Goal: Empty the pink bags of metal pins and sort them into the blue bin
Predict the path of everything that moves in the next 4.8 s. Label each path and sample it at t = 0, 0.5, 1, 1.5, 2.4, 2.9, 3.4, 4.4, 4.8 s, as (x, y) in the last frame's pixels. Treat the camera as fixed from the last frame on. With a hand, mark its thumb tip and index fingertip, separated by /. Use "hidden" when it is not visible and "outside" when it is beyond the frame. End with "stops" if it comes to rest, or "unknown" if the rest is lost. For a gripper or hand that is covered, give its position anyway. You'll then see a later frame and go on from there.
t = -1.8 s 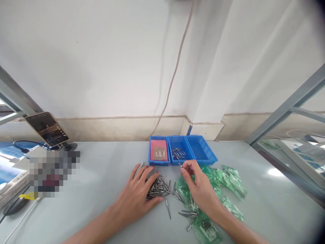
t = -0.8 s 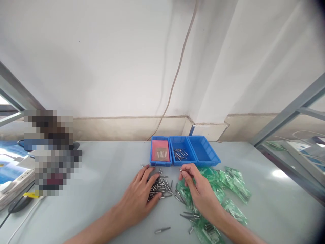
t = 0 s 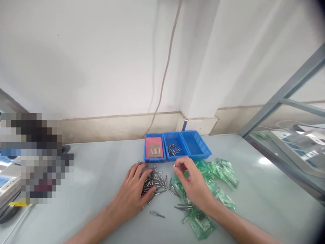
small metal pin: (175, 166) (174, 163) (177, 165) (176, 162) (171, 169) (174, 170) (170, 177) (171, 172) (170, 173)
right hand: (177, 167)/(177, 170) (179, 165)/(174, 166) (179, 164)/(179, 167) (180, 163)/(177, 166) (176, 170)/(175, 174) (175, 171)/(177, 175) (171, 176)/(177, 180) (174, 172)/(172, 180) (173, 174)/(173, 181)

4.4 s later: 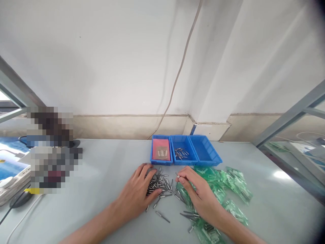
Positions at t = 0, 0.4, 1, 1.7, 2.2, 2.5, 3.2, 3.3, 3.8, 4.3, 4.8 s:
small metal pin: (178, 176) (177, 177) (176, 178) (179, 173) (179, 174) (178, 176) (181, 171) (183, 171) (177, 175) (184, 174) (176, 174)
right hand: (181, 177)/(179, 184) (180, 178)/(179, 186) (179, 179)/(180, 185) (183, 175)/(177, 177) (181, 176)/(179, 178) (180, 177)/(180, 180) (183, 173)/(180, 174) (182, 173)/(182, 176) (180, 175)/(183, 180) (187, 165)/(181, 169) (180, 175)/(177, 175)

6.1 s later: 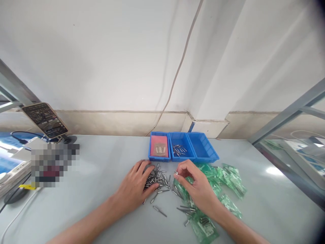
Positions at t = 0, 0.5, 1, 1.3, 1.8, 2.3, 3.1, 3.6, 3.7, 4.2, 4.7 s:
small metal pin: (176, 174) (176, 169) (175, 172) (175, 166) (179, 168) (174, 168) hidden hidden hidden hidden hidden
left hand: (157, 183)/(157, 169) (157, 183)/(156, 169) (157, 183)/(156, 169) (157, 183)/(156, 169) (157, 183)/(156, 169) (156, 183)/(156, 170) (156, 184)/(158, 173) (158, 189)/(160, 176) stops
right hand: (177, 173)/(180, 177) (179, 170)/(174, 172) (175, 173)/(179, 175) (177, 168)/(176, 172) (178, 169)/(180, 171) (176, 170)/(179, 175) (165, 204)/(162, 177) (172, 184)/(170, 187) (172, 183)/(171, 186) (170, 188)/(171, 188) (171, 183)/(171, 188)

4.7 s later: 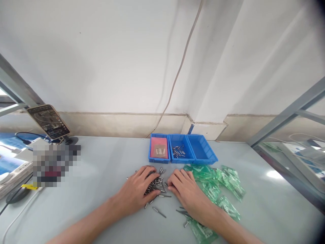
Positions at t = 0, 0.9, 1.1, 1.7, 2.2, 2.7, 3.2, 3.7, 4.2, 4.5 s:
small metal pin: hidden (172, 176) (172, 177) (175, 177) (178, 174) (180, 170) (176, 175) (177, 176) (175, 174) (171, 174)
right hand: (171, 185)/(171, 189) (174, 179)/(168, 174) (175, 178)/(168, 174) (178, 175)/(175, 179) (179, 172)/(180, 179) (181, 170)/(180, 173) (177, 174)/(181, 180) (177, 175)/(182, 180) (175, 176)/(176, 180) (176, 175)/(173, 180)

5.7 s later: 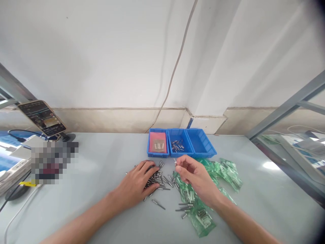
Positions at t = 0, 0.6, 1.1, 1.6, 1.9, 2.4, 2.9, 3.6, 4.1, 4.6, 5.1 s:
small metal pin: hidden hidden hidden (166, 172) (168, 170) (170, 169) (173, 166) (180, 160) stops
right hand: (176, 164)/(178, 168) (173, 169)/(173, 165) (171, 178)/(173, 182) (171, 175)/(171, 179) (174, 171)/(173, 175) (175, 170)/(171, 171) (176, 169)/(175, 172) (180, 163)/(176, 159) (178, 163)/(175, 162) (179, 162)/(176, 164) (179, 161)/(179, 166)

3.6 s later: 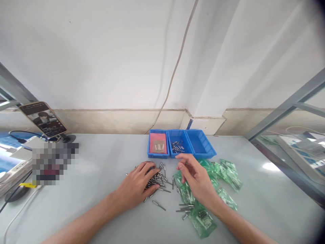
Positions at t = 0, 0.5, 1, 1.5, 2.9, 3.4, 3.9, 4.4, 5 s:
small metal pin: (180, 161) (177, 162) (178, 162) (179, 161) (175, 162) (178, 155) (172, 165) (183, 157) hidden
right hand: (180, 163)/(176, 159) (178, 163)/(175, 162) (179, 162)/(176, 165) (179, 162)/(179, 166) (179, 163)/(179, 166) (181, 158)/(177, 160) (178, 167)/(176, 170) (184, 154)/(183, 161) (167, 181)/(165, 178)

